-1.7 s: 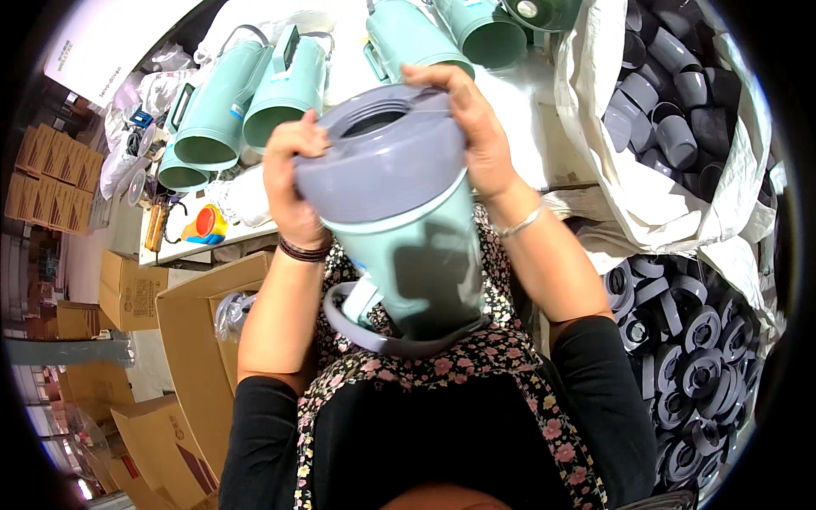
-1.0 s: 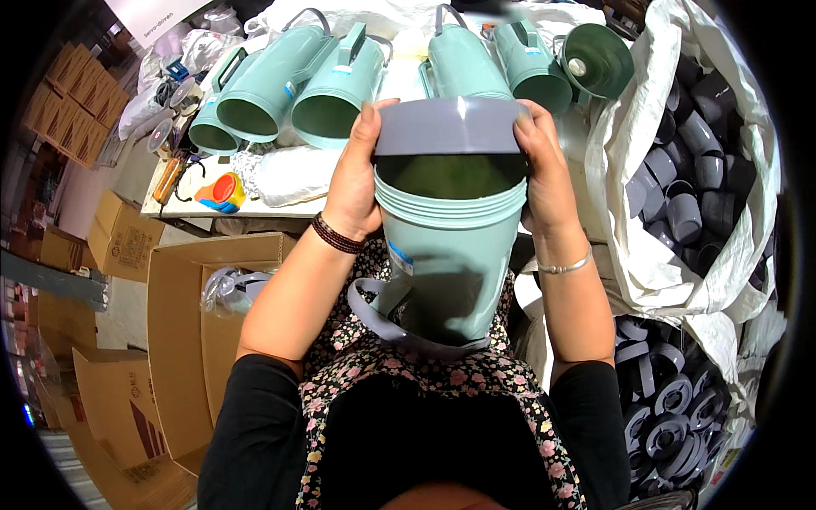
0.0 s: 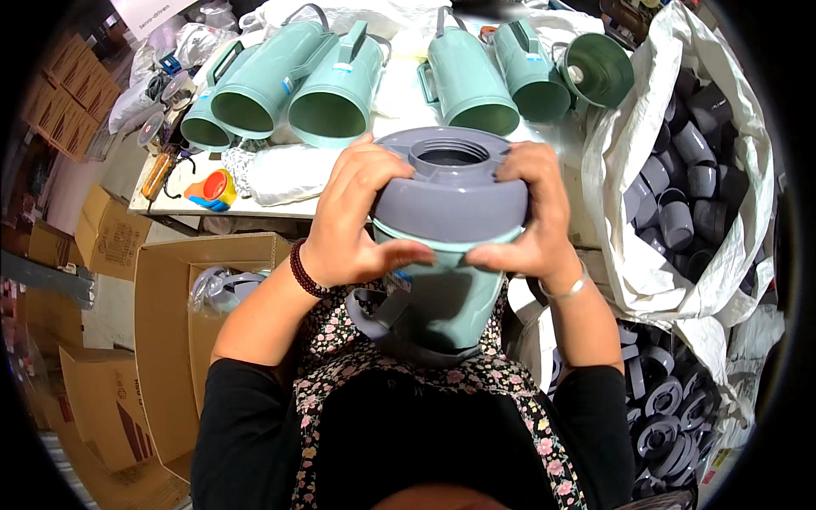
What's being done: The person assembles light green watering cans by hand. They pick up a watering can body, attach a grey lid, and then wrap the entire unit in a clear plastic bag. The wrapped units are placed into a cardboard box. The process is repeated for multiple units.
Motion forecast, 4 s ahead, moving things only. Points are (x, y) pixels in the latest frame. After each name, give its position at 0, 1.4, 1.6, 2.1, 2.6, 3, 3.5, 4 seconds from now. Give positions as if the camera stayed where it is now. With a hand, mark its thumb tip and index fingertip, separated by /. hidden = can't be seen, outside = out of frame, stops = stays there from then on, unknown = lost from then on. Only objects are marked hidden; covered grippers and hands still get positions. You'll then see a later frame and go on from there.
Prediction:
light green flask body: (444, 287) (409, 240) (409, 240) (463, 199) (440, 274) (202, 301) (248, 355) (269, 338)
grey ring-shaped screw lid: (450, 185) (402, 174) (402, 174) (486, 142) hidden hidden hidden hidden
clear plastic bag: hidden (421, 130) (446, 111) (475, 182) (343, 269) (200, 304) (249, 351) (269, 338)
grey cup cap: hidden hidden hidden hidden (722, 168) (133, 375) (242, 355) (251, 353)
left hand: (427, 255)/(409, 169) (359, 66)/(361, 68) (334, 105)/(335, 98) (362, 212)/(365, 203) (223, 210)/(247, 180) (113, 419)/(104, 395) (228, 359)/(229, 350) (247, 349)/(242, 351)
right hand: (465, 256)/(505, 182) (501, 121)/(498, 114) (522, 114)/(520, 112) (640, 182)/(643, 177) (667, 208)/(698, 187) (294, 338)/(260, 281) (410, 231)/(406, 215) (554, 243)/(563, 243)

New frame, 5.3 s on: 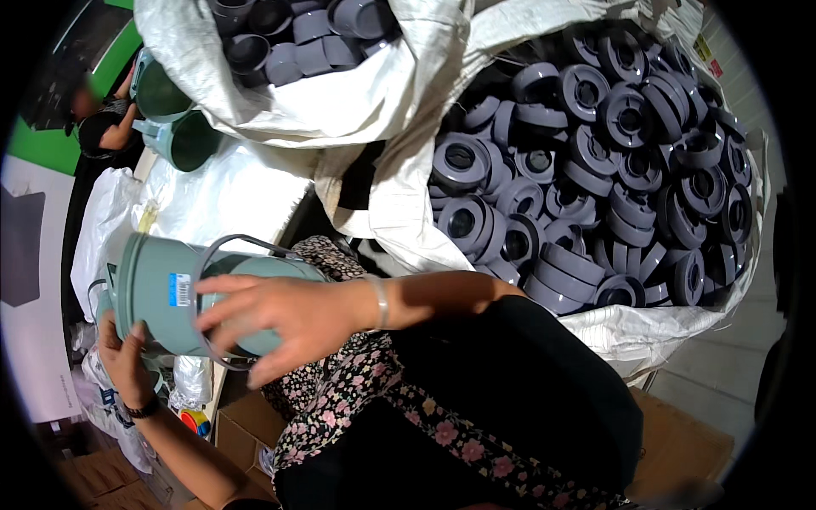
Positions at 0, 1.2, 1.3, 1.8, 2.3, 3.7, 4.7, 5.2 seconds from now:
light green flask body: (198, 296) (243, 294) (241, 302) (220, 343) (217, 343) (189, 353) (231, 323) (229, 308)
grey ring-shaped screw lid: hidden (153, 247) (158, 253) (166, 292) (172, 303) (182, 319) (195, 290) (198, 269)
clear plastic bag: hidden hidden hidden hidden hidden (132, 266) (235, 309) (236, 291)
white sack of grey cups: (306, 51) (306, 51) (306, 51) (306, 51) (306, 51) (306, 51) (306, 51) (300, 15)
left hand: (132, 328)/(133, 319) (117, 306)/(124, 273) (118, 311)/(123, 277) (193, 358)/(132, 330) (186, 347)/(151, 332) (124, 287)/(128, 281) (232, 362)/(238, 361) (246, 361)/(251, 366)
right hand: (268, 285)/(246, 252) (136, 235)/(147, 211) (136, 245)/(145, 216) (203, 346)/(140, 276) (180, 323)/(155, 283) (128, 220)/(127, 234) (226, 104)/(208, 76) outside

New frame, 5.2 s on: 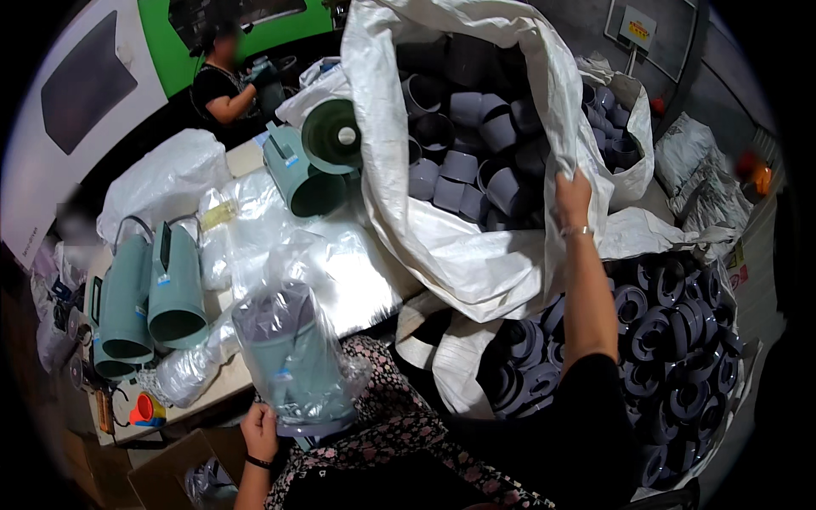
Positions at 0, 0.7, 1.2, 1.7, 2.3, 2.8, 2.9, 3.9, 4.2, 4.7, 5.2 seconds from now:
light green flask body: (296, 370) (295, 373) (224, 378) (216, 483) outside (174, 506) (182, 496) outside outside hidden hidden
clear plastic bag: (293, 351) (293, 348) (233, 350) (220, 466) (201, 505) (189, 487) (190, 503) outside outside hidden hidden
grey cup cap: hidden hidden hidden hidden (502, 196) outside hidden hidden hidden hidden hidden
white sack of grey cups: (469, 153) (462, 183) (460, 196) stops
light green flask body: hidden hidden hidden hidden (225, 241) (225, 241) (225, 241) (225, 241) (225, 241) (204, 208) (374, 392)
left hand: (270, 412)/(270, 417) (274, 416)/(274, 420) (111, 378)/(117, 364) (149, 500)/(158, 479) (157, 497)/(161, 476) unknown
right hand: (561, 177)/(564, 174) (592, 224)/(595, 218) (427, 260)/(419, 256) (506, 256)/(483, 236) (511, 220)/(503, 172) (183, 474)/(137, 440) (205, 417)/(183, 403) (407, 325)/(413, 320) (342, 308)/(346, 298) (231, 198)/(224, 199) (341, 381)/(344, 352)

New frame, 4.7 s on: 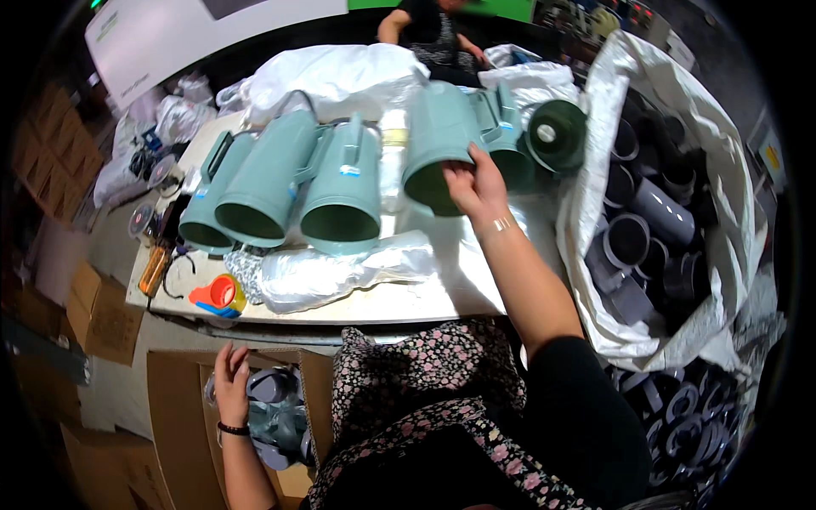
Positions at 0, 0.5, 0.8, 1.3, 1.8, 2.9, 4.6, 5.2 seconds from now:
light green flask body: (441, 147) (561, 364) (451, 320) (498, 348) (491, 355) (485, 344) (451, 361) (445, 347)
grey ring-shaped screw lid: hidden hidden (615, 430) (644, 354) (501, 276) (494, 268) (430, 299) (430, 290)
left hand: (241, 365)/(228, 342) (533, 276)/(540, 248) (425, 199)/(437, 209) (488, 274)/(496, 250) (459, 254)/(459, 225) (451, 247)/(459, 230) (409, 318)/(383, 277) (419, 331)/(388, 277)
right hand: (478, 153)/(462, 149) (562, 343)/(573, 322) (601, 437)/(609, 435) (674, 379)/(676, 351) (547, 278)/(553, 240) (542, 258)/(544, 237) (432, 317)/(452, 274) (442, 320)/(440, 267)

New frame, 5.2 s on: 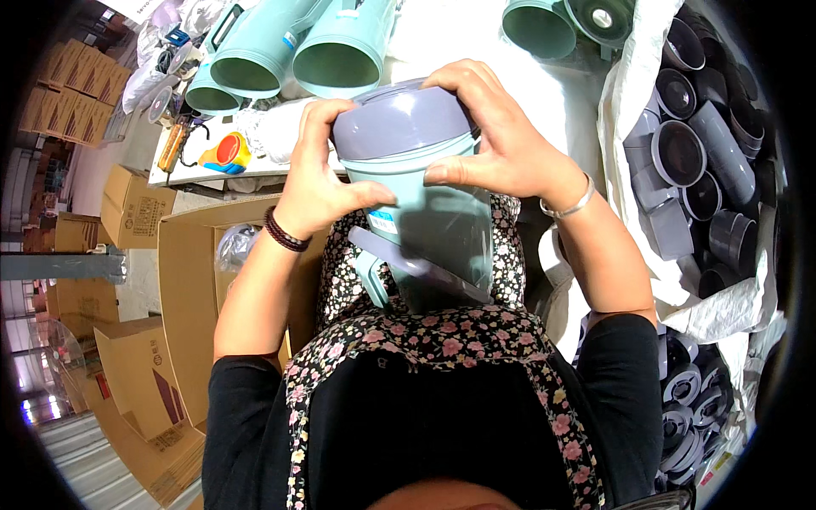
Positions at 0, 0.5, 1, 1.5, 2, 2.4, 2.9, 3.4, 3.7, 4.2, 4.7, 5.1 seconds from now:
light green flask body: (431, 223) (427, 217) (355, 195) (429, 199) (429, 199) (450, 254) (507, 83) (228, 218) (202, 346) (288, 353) (289, 366) hidden
grey ring-shaped screw lid: (404, 121) (395, 115) (253, 124) (444, 99) (444, 99) (427, 168) hidden hidden hidden hidden hidden hidden
clear plastic bag: hidden hidden hidden (503, 2) (462, 16) (461, 184) (449, 71) (199, 251) (174, 374) (275, 366) (276, 374) hidden
grey cup cap: (677, 153) (677, 153) (677, 153) (677, 153) (677, 153) (677, 153) (670, 154) (151, 270) (158, 421) (272, 375) (274, 382) hidden
left hand: (396, 193)/(356, 110) (361, 147)/(349, 108) (138, 123)/(174, 118) (473, 71)/(473, 69) (324, 33)/(331, 31) (366, 218)/(369, 226) (305, 20)/(312, 22) (114, 307)/(112, 273) (154, 490)/(140, 444) (272, 362)/(280, 352) (324, 349)/(318, 344) (284, 356)/(280, 356)
right hand: (428, 178)/(433, 94) (413, 145)/(421, 86) (495, 129)/(498, 121) (504, 31)/(501, 27) (569, 48)/(568, 55) (536, 281)/(529, 278) (695, 170)/(688, 133) (291, 329)/(249, 302) (316, 233)/(295, 228) (474, 236)/(469, 229) (446, 244)/(441, 236) (470, 215)/(472, 202)

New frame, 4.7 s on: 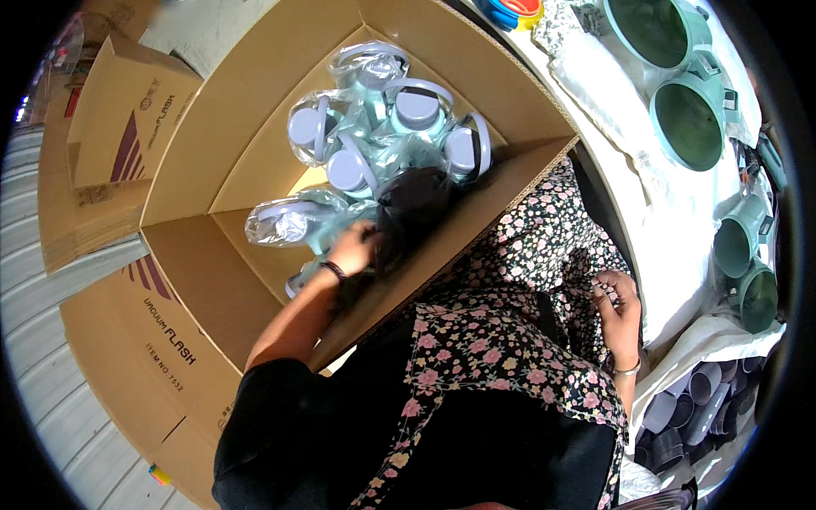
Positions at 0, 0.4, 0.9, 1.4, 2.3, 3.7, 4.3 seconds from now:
light green flask body: (739, 236) (739, 236) (747, 248) (699, 331) (633, 255) (649, 343) (645, 272)
grey ring-shaped screw lid: hidden hidden hidden hidden (484, 432) (712, 313) (714, 230)
left hand: (376, 239)/(369, 226) (314, 204)/(307, 198) (376, 140)/(377, 118) unknown
right hand: (601, 292)/(603, 283) (628, 293)/(631, 283) (747, 238)/(744, 234) (722, 359)/(725, 341) (483, 430)/(484, 424) (684, 385)/(733, 367) (744, 317)/(746, 293)

